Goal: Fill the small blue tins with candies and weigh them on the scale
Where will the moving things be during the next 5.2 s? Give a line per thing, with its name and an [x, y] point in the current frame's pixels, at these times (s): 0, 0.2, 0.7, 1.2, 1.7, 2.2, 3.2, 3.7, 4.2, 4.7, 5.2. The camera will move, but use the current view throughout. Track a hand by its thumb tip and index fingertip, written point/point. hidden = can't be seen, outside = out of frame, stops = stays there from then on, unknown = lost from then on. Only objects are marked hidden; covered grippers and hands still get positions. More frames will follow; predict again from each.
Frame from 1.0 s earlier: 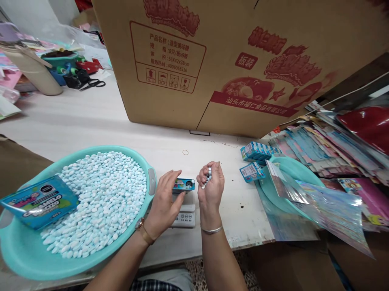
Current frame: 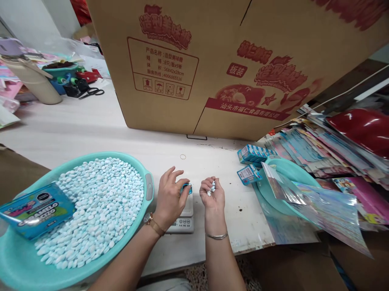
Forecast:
small blue candy tin: [188, 190] [187, 190] [184, 191] [181, 191] [191, 192] [203, 192] [184, 194] [187, 196] [187, 196] [181, 152] [170, 144]
handful of pale blue candies: [211, 188] [210, 191] [215, 197] [216, 202] [208, 198] [208, 199] [217, 201] [228, 200] [220, 207] [215, 209] [212, 204]
left hand: [188, 186]/[190, 183] [190, 184]/[190, 185] [192, 186]/[190, 169] [182, 197]/[173, 175] [188, 196]/[188, 184] [194, 198]/[203, 180] [180, 202]/[171, 179] [160, 204]/[164, 185] [190, 205]/[192, 180] [177, 154]/[179, 149] [168, 140]/[163, 116]
right hand: [215, 178]/[215, 179] [212, 180]/[213, 181] [219, 188]/[219, 187] [220, 192]/[222, 191] [212, 189]/[212, 189] [211, 189]/[210, 187] [220, 193]/[220, 189] [233, 191]/[235, 190] [220, 197]/[223, 198] [218, 198]/[219, 199] [212, 194]/[216, 193]

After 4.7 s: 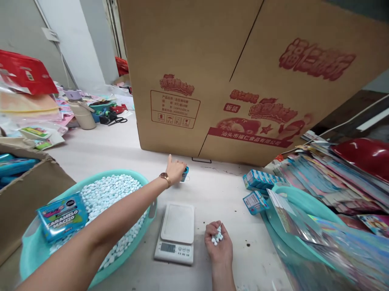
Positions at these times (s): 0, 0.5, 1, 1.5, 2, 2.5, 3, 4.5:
small blue candy tin: [185, 173] [177, 164] stops
small blue candy tin: [63, 217] [63, 217] [77, 213] [66, 226] [180, 219] [182, 216] [182, 216] [200, 216]
handful of pale blue candies: [217, 236] [214, 230] [205, 242] [206, 250] [216, 243] [225, 241] [220, 228] [210, 228]
left hand: [181, 175]/[184, 170] [174, 161]/[172, 142] [66, 221]/[63, 207] [54, 235]/[61, 201] [174, 225]/[187, 197] [165, 215]/[164, 179] [137, 225]/[141, 201] [193, 219]/[201, 219]
right hand: [219, 224]/[221, 225] [214, 219]/[218, 218] [203, 231]/[208, 226] [204, 239]/[209, 234] [219, 231]/[220, 226] [224, 229]/[226, 223] [222, 217]/[222, 216] [213, 218]/[214, 214]

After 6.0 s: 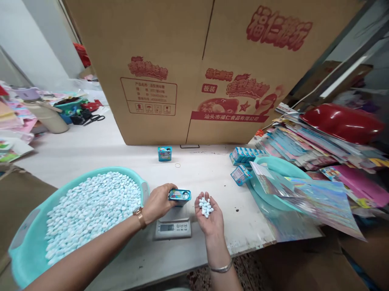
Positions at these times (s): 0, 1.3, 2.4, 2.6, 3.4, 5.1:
small blue candy tin: [179, 196] [174, 196] [182, 194] [182, 194] [173, 199] [168, 159]
handful of pale blue candies: [205, 207] [200, 192] [197, 192] [196, 192] [216, 191] [211, 198]
left hand: [177, 200]/[178, 191] [178, 200]/[180, 188] [187, 193]/[189, 193] [187, 195]/[189, 193] [170, 182]/[172, 182] [165, 161]/[165, 156]
right hand: [208, 198]/[208, 194] [204, 179]/[201, 178] [204, 179]/[201, 180] [203, 178]/[201, 179] [221, 180]/[219, 178] [212, 185]/[212, 184]

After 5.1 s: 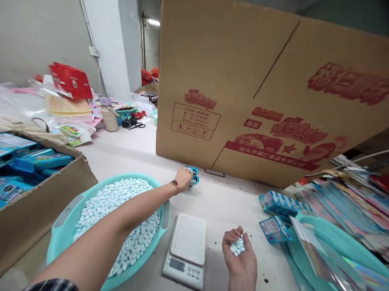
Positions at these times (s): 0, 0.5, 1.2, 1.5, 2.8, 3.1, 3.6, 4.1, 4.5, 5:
small blue candy tin: [193, 180] [180, 182] stops
small blue candy tin: hidden hidden hidden hidden outside outside [82, 223] [104, 215] [96, 209] [90, 203]
small blue candy tin: hidden hidden hidden hidden outside outside [79, 232] [105, 226] [99, 217] [94, 211]
left hand: [190, 182]/[191, 177] [118, 169]/[115, 146] outside outside outside outside [77, 243]/[84, 219] [95, 237]/[104, 210] [107, 220]/[99, 197] [100, 217]/[93, 195]

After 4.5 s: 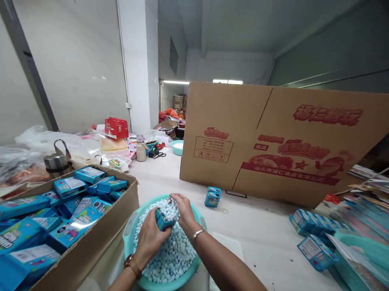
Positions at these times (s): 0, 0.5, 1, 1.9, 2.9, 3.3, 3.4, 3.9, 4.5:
small blue candy tin: [159, 216] [156, 211] [157, 211] [159, 223] [160, 215] [160, 205] [158, 213] [160, 209] [163, 204]
small blue candy tin: [162, 223] [159, 218] [159, 219] [160, 231] [164, 223] [162, 211] [160, 220] [161, 217] [165, 213]
left hand: [168, 225]/[159, 207] [165, 221]/[156, 205] [165, 223]/[157, 206] [157, 234]/[156, 222] [167, 222]/[161, 205] [166, 218]/[162, 202] [166, 218]/[161, 202] [167, 216]/[161, 203] [170, 218]/[163, 203]
right hand: [172, 195]/[171, 197] [166, 194]/[165, 197] [167, 195]/[166, 198] [167, 201]/[166, 198] [168, 195]/[166, 200] [174, 189]/[166, 195] [173, 189]/[166, 195] [173, 190]/[167, 192] [178, 190]/[170, 193]

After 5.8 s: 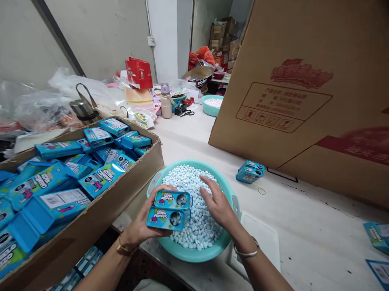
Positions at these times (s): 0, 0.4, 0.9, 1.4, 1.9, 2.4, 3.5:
small blue candy tin: [173, 200] [170, 206] [186, 192] [188, 188] [188, 187] [264, 217] [280, 234]
small blue candy tin: [166, 219] [160, 226] [186, 205] [188, 201] [187, 204] [262, 238] [257, 281]
left hand: [173, 233]/[171, 190] [165, 244]/[168, 195] [190, 217]/[185, 183] [191, 213]/[187, 180] [192, 215]/[187, 180] [273, 260]/[264, 205] [262, 289]/[265, 266]
right hand: [198, 191]/[194, 179] [191, 201]/[188, 201] [216, 175]/[216, 177] [213, 165]/[211, 165] [209, 172]/[194, 171] [285, 211]/[265, 202] [301, 231]/[286, 225]

